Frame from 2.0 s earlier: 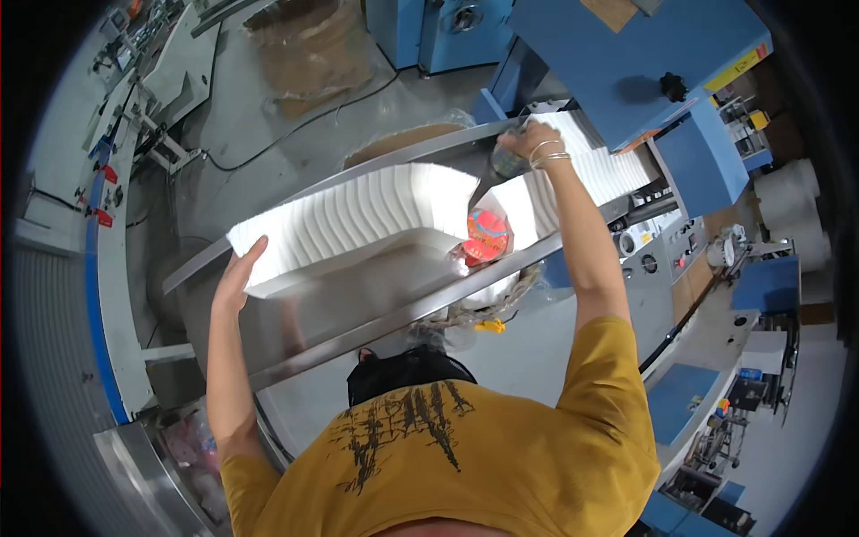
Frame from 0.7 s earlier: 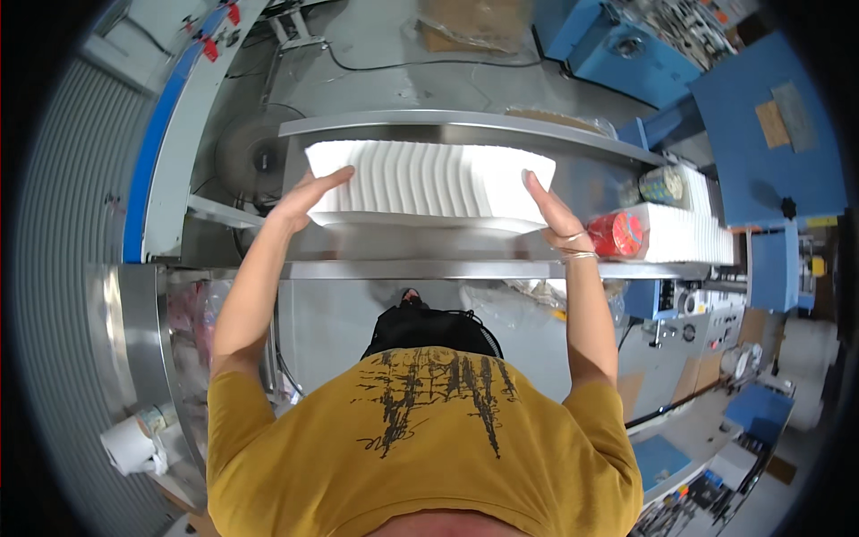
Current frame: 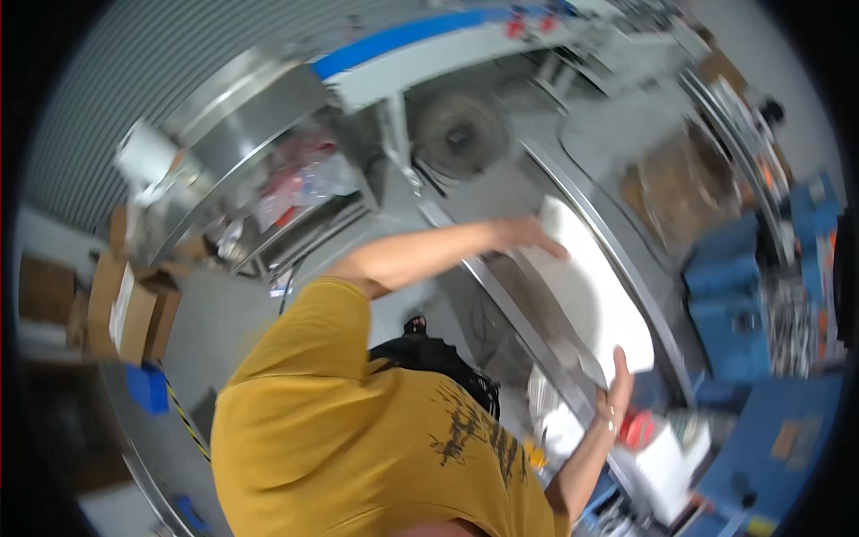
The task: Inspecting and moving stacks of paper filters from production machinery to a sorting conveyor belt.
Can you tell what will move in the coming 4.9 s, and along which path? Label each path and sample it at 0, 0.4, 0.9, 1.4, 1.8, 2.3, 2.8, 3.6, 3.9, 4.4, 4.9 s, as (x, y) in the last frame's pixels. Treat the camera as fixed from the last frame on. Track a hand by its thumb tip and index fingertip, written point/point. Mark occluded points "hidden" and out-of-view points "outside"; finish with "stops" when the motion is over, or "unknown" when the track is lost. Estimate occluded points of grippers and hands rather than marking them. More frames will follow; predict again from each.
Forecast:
long stack of white paper filters: (591, 289) (485, 153) (243, 121) (241, 125) (235, 118) (237, 113) (233, 109) (231, 115) (228, 112) (229, 117) (226, 120)
small bundle of white filters: hidden hidden hidden hidden hidden (282, 61) (286, 59) (371, 27) (386, 12) stops
small bundle of white filters: hidden hidden hidden hidden hidden hidden hidden hidden (264, 1) outside outside
left hand: (559, 260)/(544, 242) (422, 133)/(423, 108) (205, 139)/(215, 151) (203, 151)/(181, 161) (298, 84)/(272, 78) (285, 95)/(279, 84) (285, 96)/(287, 85) (282, 99)/(279, 89) (280, 98)/(276, 88) (277, 103)/(274, 93) (269, 107)/(262, 98)
right hand: (618, 349)/(621, 340) (558, 197)/(575, 187) (272, 90)/(276, 90) (278, 93)/(284, 90) (292, 85)/(289, 87) (296, 88)/(287, 84) (299, 89)/(287, 85) (345, 54)/(344, 38) (300, 90)/(295, 85) (316, 77)/(306, 64) (345, 55)/(355, 61)

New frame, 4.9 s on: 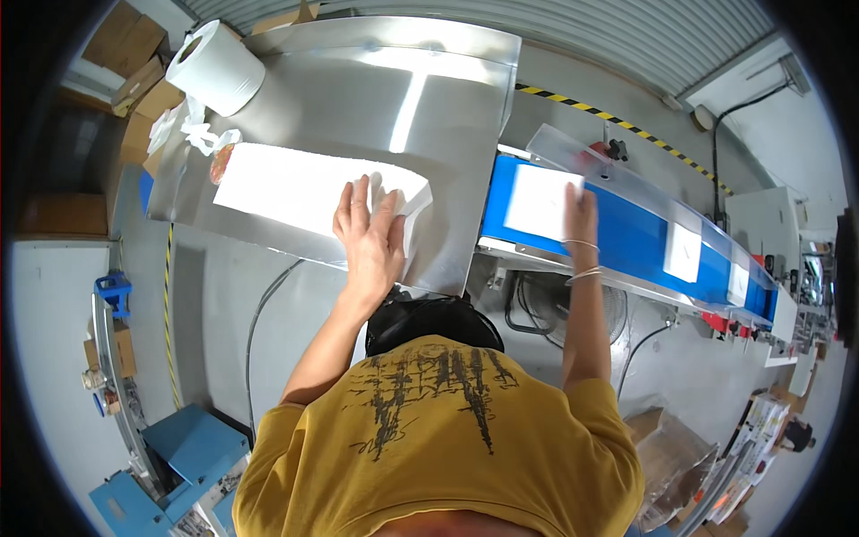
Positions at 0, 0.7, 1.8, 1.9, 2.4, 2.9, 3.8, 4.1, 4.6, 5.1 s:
long stack of white paper filters: (319, 192) (313, 188) (302, 187) (303, 186) (305, 187) (296, 187) (292, 184) (285, 180) stops
small bundle of white filters: (542, 203) (714, 292) (714, 292) (714, 292) (714, 292) (714, 292) hidden hidden hidden hidden
small bundle of white filters: hidden (547, 200) (655, 243) (655, 243) (655, 243) (655, 243) hidden hidden hidden hidden
small bundle of white filters: hidden hidden (347, 215) (353, 212) (559, 208) (680, 264) (680, 264) (680, 264) (680, 264) hidden
small bundle of white filters: hidden hidden hidden hidden hidden (491, 191) (679, 256) stops
small bundle of white filters: hidden hidden hidden hidden hidden hidden (529, 195) (548, 206) stops
small bundle of white filters: hidden hidden hidden hidden hidden hidden hidden (369, 195) (571, 210) (571, 210)
left hand: (395, 221)/(395, 195) (385, 218)/(383, 194) (378, 224)/(389, 206) (374, 222)/(381, 203) (363, 222)/(368, 201) (351, 215)/(349, 194) (345, 216)/(346, 196) (346, 218)/(347, 199) (338, 214)/(341, 197) (325, 212)/(323, 189)
right hand: (566, 186)/(569, 198) (572, 182)/(579, 192) (420, 215)/(417, 173) (422, 215)/(417, 178) (522, 187)/(544, 168) (524, 181)/(535, 184) (541, 186)/(563, 177) (386, 201)/(382, 171) (498, 182)/(522, 156) (522, 183)/(527, 189)

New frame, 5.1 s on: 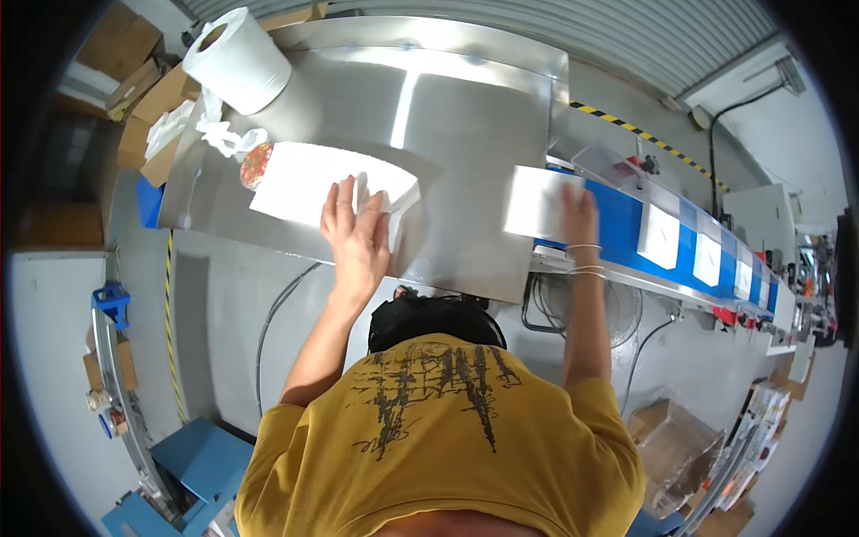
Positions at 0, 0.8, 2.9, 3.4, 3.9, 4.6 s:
long stack of white paper filters: (333, 188) (325, 189) (311, 180) (314, 183) (303, 179) (302, 179)
small bundle of white filters: (541, 204) (653, 234) (653, 234) hidden hidden hidden
small bundle of white filters: hidden (546, 202) (733, 274) (733, 274) hidden hidden
small bundle of white filters: hidden hidden (365, 188) (572, 205) (641, 226) (641, 226)
small bundle of white filters: hidden hidden hidden hidden (382, 194) (616, 220)
left hand: (380, 221)/(379, 197) (366, 219)/(366, 194) (350, 211)/(351, 191) (334, 208)/(337, 183) (330, 207)/(324, 183) (328, 207)/(333, 193)
right hand: (562, 192)/(564, 197) (566, 187)/(572, 194) (385, 194)/(380, 162) (592, 194)/(620, 196) (412, 182)/(415, 174) (372, 192)/(367, 166)

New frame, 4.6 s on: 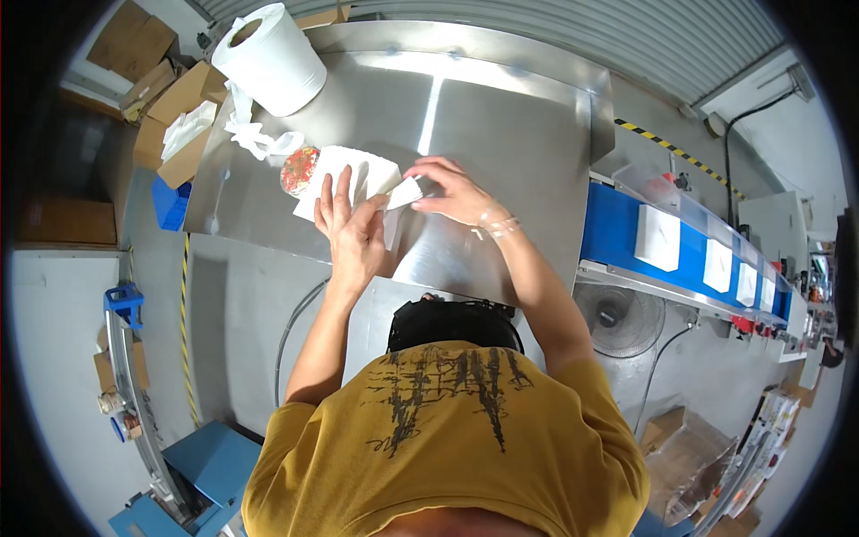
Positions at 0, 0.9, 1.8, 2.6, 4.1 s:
long stack of white paper filters: (349, 185) (343, 180) (483, 212) (470, 202) (481, 210)
small bundle of white filters: (403, 195) (660, 239) (660, 239) (660, 239) hidden
small bundle of white filters: hidden (389, 192) (666, 238) stops
small bundle of white filters: hidden hidden hidden (574, 240) (749, 281)
left hand: (377, 216)/(382, 202) (366, 213)/(369, 193) (476, 249)/(486, 219) (472, 246)/(485, 222) (482, 253)/(491, 231)
right hand: (421, 202)/(416, 175) (407, 201)/(401, 173) (557, 234)/(565, 205) (508, 243)/(507, 220) (525, 245)/(525, 218)

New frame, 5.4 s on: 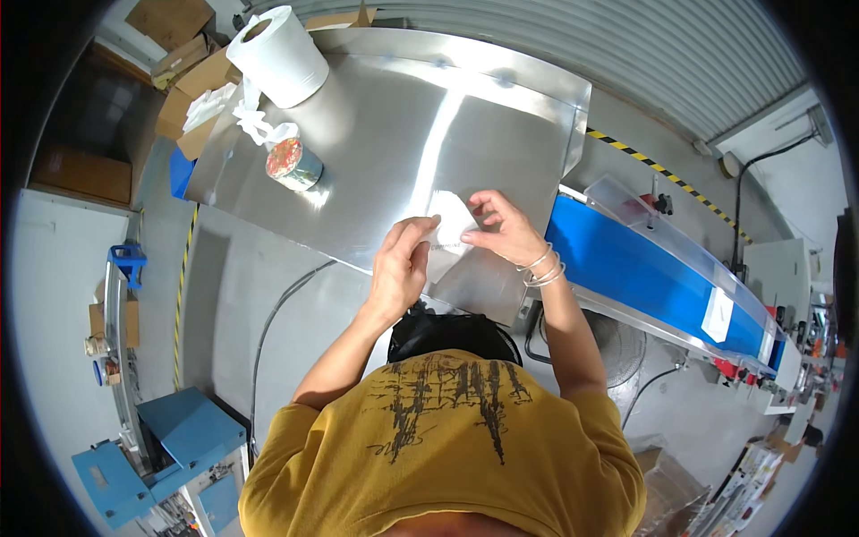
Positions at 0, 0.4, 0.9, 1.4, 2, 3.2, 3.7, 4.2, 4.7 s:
long stack of white paper filters: (448, 223) (438, 224) (433, 217) (434, 223) (525, 268) (730, 335) hidden hidden hidden
small bundle of white filters: hidden hidden (452, 229) (561, 245) (702, 297) (702, 297) hidden hidden hidden
left hand: (426, 249)/(439, 224) (417, 250)/(430, 220) (420, 260)/(438, 234) (405, 242)/(399, 218) (501, 260)/(508, 247) (496, 247)/(503, 232) (525, 269)/(544, 243) (467, 436)/(501, 435) (436, 525)/(453, 536)
right hand: (463, 240)/(468, 205) (462, 244)/(465, 207) (463, 244)/(463, 210) (578, 232)/(579, 232) (523, 294)/(525, 237) (611, 325)/(616, 330) (454, 345)/(465, 350) (371, 414)/(373, 416) (294, 423)/(295, 420)

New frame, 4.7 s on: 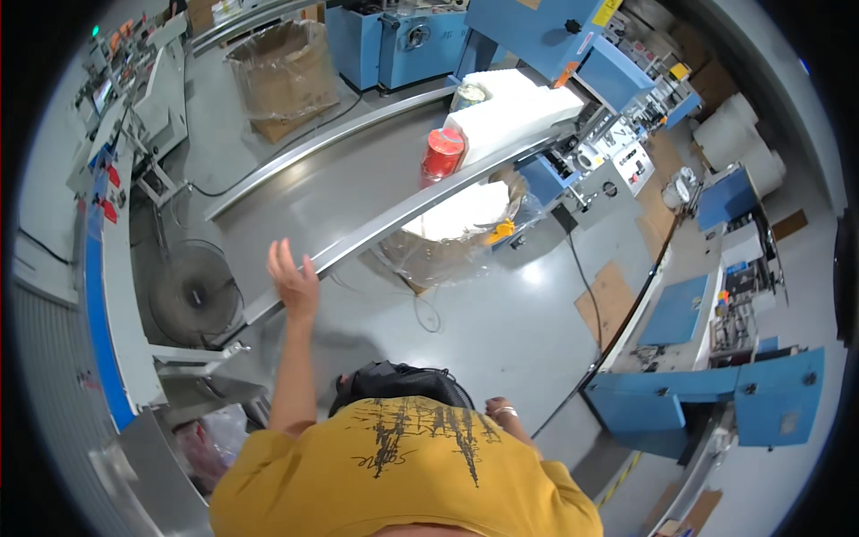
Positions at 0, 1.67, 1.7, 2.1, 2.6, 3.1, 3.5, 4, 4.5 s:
red can: (442, 153) (442, 153) (442, 153) (442, 153) (442, 153) (442, 153) (437, 152) (362, 144) (362, 144)
left hand: (307, 260)/(285, 240) (399, 204)/(397, 195) (396, 203)/(394, 195) (404, 183)/(400, 171) (384, 173)/(373, 160) (403, 172)/(387, 157) (435, 172)/(418, 140) (449, 188)/(428, 157) (467, 174)/(438, 155)
right hand: (485, 401)/(485, 401) (479, 319)/(481, 319) (479, 313)/(480, 314) (516, 317)/(512, 314) (524, 313)/(521, 313) (471, 167)/(476, 152) (461, 164)/(455, 152) (460, 170)/(453, 150) (536, 153)/(533, 148)

